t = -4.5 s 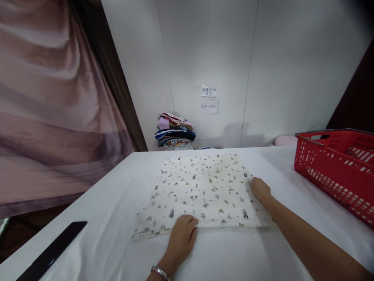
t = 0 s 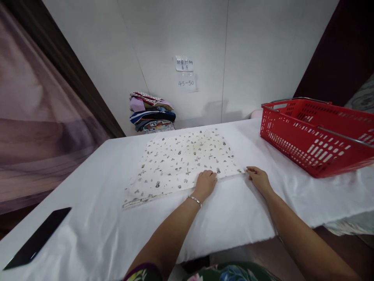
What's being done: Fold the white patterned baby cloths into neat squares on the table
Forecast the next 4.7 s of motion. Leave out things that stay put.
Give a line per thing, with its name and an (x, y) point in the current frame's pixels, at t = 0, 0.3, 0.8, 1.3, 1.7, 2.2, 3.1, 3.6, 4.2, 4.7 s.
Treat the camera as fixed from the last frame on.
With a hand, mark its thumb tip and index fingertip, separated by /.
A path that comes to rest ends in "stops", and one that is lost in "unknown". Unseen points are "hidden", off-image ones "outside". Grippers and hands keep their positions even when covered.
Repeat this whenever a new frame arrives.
white patterned baby cloth: (182, 162) (185, 161) (185, 160) (186, 159) (187, 159) (187, 158) (189, 158) stops
left hand: (216, 180)/(217, 176) (229, 177)/(230, 173) (237, 167)/(236, 171) (238, 168)/(237, 171) (240, 170)/(240, 170) (239, 171)/(241, 169) (222, 176)/(228, 176) (227, 176)/(228, 178) (229, 179)/(229, 180) (227, 182)/(228, 178)
right hand: (246, 170)/(245, 168) (246, 170)/(244, 167) (247, 170)/(246, 165) (244, 170)/(242, 166) (244, 167)/(245, 165) (247, 164)/(245, 162) (245, 168)/(244, 162) (246, 168)/(245, 163) (243, 176)/(238, 171) (237, 176)/(231, 174)

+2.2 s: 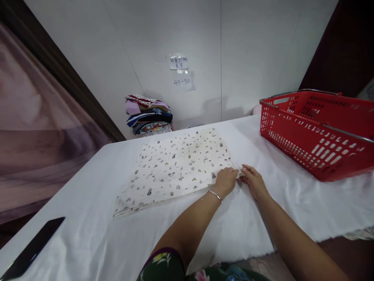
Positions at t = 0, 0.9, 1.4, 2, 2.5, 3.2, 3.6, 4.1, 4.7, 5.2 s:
left hand: (235, 176)/(237, 174) (217, 182)/(223, 182) (222, 182)/(223, 184) (223, 185)/(224, 186) (221, 188)/(223, 184) (206, 188)/(206, 190) (205, 191)/(207, 193) (206, 193)/(208, 192) (193, 196)/(196, 194) (187, 198)/(191, 197)
right hand: (242, 169)/(242, 165) (240, 173)/(241, 165) (242, 173)/(242, 167) (239, 181)/(233, 176) (232, 182)/(226, 179) (232, 182)/(227, 179) (232, 183)/(227, 180) (217, 189)/(211, 186) (210, 190)/(207, 188) (210, 190)/(206, 187)

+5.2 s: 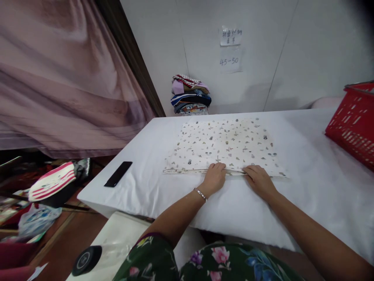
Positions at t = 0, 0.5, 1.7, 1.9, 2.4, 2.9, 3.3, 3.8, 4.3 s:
left hand: (222, 174)/(225, 174) (225, 174)/(225, 171) (226, 176)/(225, 176) (226, 176)/(226, 176) (228, 174)/(227, 176) (223, 176)/(225, 177) (222, 175)/(225, 175) (224, 180)/(230, 176) (215, 178)/(219, 174)
right hand: (246, 174)/(241, 170) (245, 176)/(240, 171) (245, 177)/(241, 174) (247, 176)/(241, 174) (246, 175)/(241, 174) (253, 178)/(242, 174) (257, 175)/(247, 170) (251, 179)/(241, 175) (230, 178)/(226, 176)

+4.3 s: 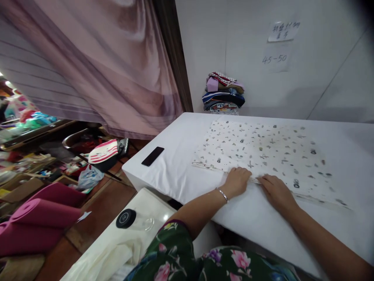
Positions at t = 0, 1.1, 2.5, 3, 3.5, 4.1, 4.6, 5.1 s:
white patterned baby cloth: (255, 151) (252, 151) (252, 152) (251, 152) (250, 152) (249, 152) (247, 154) (245, 153)
left hand: (244, 180)/(249, 177) (226, 171)/(230, 171) (226, 170)/(227, 173) (224, 176)/(225, 178) (221, 176)/(227, 176) (220, 176)/(225, 170) (219, 175)/(222, 174) (189, 163)/(190, 163)
right hand: (262, 184)/(256, 180) (262, 183)/(257, 179) (262, 183)/(257, 179) (261, 185)/(256, 181) (248, 182)/(241, 178) (242, 182)/(235, 176) (226, 178)/(224, 176) (226, 179)/(224, 176)

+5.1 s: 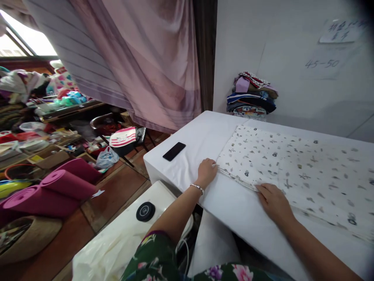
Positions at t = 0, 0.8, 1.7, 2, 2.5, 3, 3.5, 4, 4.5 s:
right hand: (259, 192)/(255, 188) (259, 193)/(256, 188) (259, 194)/(254, 189) (259, 193)/(254, 189) (259, 194)/(254, 189) (259, 193)/(254, 189) (259, 193)/(255, 189) (255, 195)/(251, 192) (231, 177)/(231, 181)

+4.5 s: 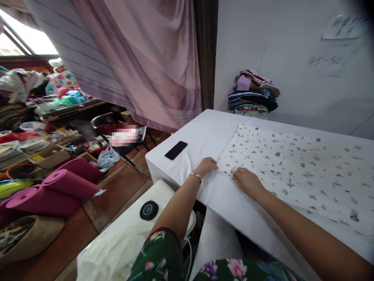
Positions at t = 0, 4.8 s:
white patterned baby cloth: (291, 166) (373, 206)
left hand: (216, 169)/(216, 165) (250, 135)/(251, 131)

